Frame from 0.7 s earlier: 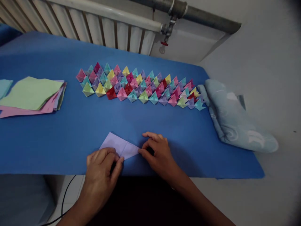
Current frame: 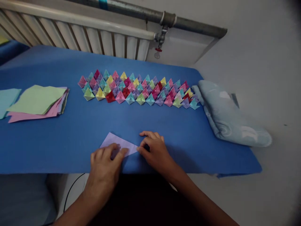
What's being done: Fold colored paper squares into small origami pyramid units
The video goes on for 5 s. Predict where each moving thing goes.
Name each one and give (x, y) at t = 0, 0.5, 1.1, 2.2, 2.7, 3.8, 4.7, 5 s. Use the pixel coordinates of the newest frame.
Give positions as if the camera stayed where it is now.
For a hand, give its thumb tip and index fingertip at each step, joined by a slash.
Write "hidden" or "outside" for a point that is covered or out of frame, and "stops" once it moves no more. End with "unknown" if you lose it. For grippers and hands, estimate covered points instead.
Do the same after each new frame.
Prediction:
lavender folded origami paper: (119, 146) (117, 146) (122, 156) (136, 161) (134, 156) (133, 152) (132, 147) (132, 147)
left hand: (119, 156)/(126, 150) (106, 171)/(121, 157) (117, 163)/(123, 158) (126, 160)/(124, 162) (125, 159)/(131, 158) (127, 161)/(131, 157) (127, 156)/(128, 159) (128, 155)/(128, 159)
right hand: (139, 146)/(140, 150) (140, 146)/(141, 151) (139, 163)/(141, 153) (131, 143)/(128, 129) (136, 139)/(130, 131) (150, 157)/(145, 155) (147, 151)/(148, 154) (146, 151)/(149, 154)

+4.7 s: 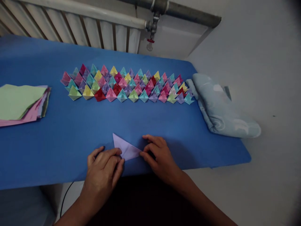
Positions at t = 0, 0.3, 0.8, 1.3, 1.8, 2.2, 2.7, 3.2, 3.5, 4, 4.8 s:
lavender folded origami paper: (126, 149) (125, 149) (125, 149) (124, 149) (125, 149) (127, 157) (122, 152) (117, 151) (117, 157) (127, 162) (128, 153)
left hand: (121, 159)/(122, 162) (121, 159)/(122, 162) (120, 160)/(122, 160) (114, 170)/(130, 156) (113, 175)/(125, 161) (111, 172)/(121, 160) (109, 162)/(107, 151) (105, 156)/(107, 161) (106, 158)/(106, 163) (112, 161)/(113, 169) (116, 149)/(122, 136)
right hand: (142, 152)/(143, 155) (141, 151)/(144, 154) (141, 151)/(144, 153) (142, 151)/(144, 150) (138, 152)/(135, 143) (137, 160)/(134, 159) (131, 163)/(129, 154) (137, 157)/(133, 153) (129, 162)/(123, 161) (126, 158)/(128, 134) (131, 142)/(125, 138)

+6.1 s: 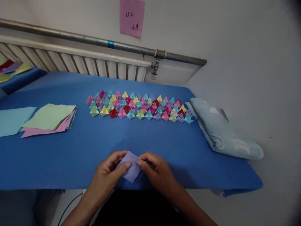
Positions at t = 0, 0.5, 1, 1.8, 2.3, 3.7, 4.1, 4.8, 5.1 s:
lavender folded origami paper: (130, 166) (131, 173) (135, 161) (134, 166) stops
left hand: (131, 161)/(130, 156) (132, 164)/(129, 172) (131, 164)/(127, 172) (124, 171)/(135, 167) (126, 178)/(133, 167) (124, 169)/(126, 166) (123, 165)/(123, 167) (123, 163)/(124, 162) (123, 171)/(137, 165)
right hand: (137, 161)/(136, 166) (138, 161)/(138, 168) (139, 159)/(141, 153) (140, 164)/(136, 163) (145, 176)/(136, 168) (142, 165)/(140, 166) (141, 162)/(142, 165) (140, 160)/(143, 164) (140, 160)/(145, 160)

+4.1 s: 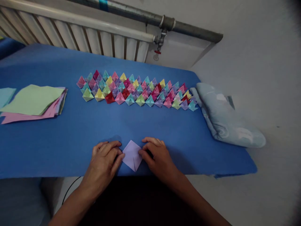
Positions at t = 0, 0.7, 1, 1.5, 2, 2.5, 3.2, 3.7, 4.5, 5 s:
left hand: (122, 153)/(122, 155) (122, 152)/(123, 150) (122, 159)/(136, 153) (115, 164)/(129, 159) (125, 163)/(130, 155) (123, 158)/(127, 155) (124, 154)/(124, 154) (123, 153)/(121, 154) (122, 162)/(132, 156) (123, 160)/(131, 156)
right hand: (141, 150)/(142, 153) (140, 148)/(143, 152) (140, 149)/(145, 148) (144, 153)/(135, 152) (135, 165)/(132, 156) (133, 156)/(131, 156) (133, 151)/(133, 154) (133, 150)/(134, 153) (133, 148)/(130, 150) (133, 141)/(130, 142)

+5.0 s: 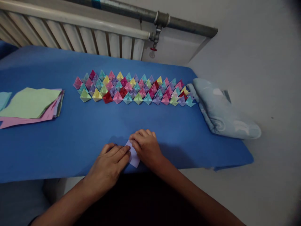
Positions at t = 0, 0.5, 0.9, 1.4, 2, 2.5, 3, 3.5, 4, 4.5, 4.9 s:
lavender folded origami paper: (134, 154) (134, 153) (132, 156) (135, 142) (138, 143) (136, 151) (137, 147) stops
left hand: (124, 158)/(131, 154) (129, 146)/(136, 141) (126, 150)/(126, 149) (133, 143)/(124, 148) (129, 141)/(132, 141) (129, 154)/(133, 152) (130, 154)/(132, 151) (130, 148)/(128, 150) (129, 147)/(126, 150) stops
right hand: (132, 140)/(130, 141) (151, 139)/(148, 136) (153, 140)/(150, 137) (139, 148)/(135, 143) (144, 142)/(141, 146) (143, 152)/(138, 151) (146, 150)/(143, 150) (145, 146)/(146, 150) stops

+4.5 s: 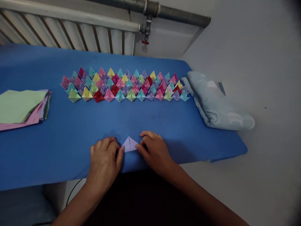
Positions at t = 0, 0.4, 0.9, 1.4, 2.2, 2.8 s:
left hand: (122, 146)/(119, 149) (122, 147)/(119, 149) (123, 152)/(131, 147) (122, 152)/(130, 145) (110, 168)/(119, 155) (123, 162)/(131, 150)
right hand: (138, 144)/(141, 148) (138, 144)/(142, 148) (137, 143)/(141, 148) (134, 148)/(128, 146) (137, 149)/(127, 143) (134, 147)/(127, 141)

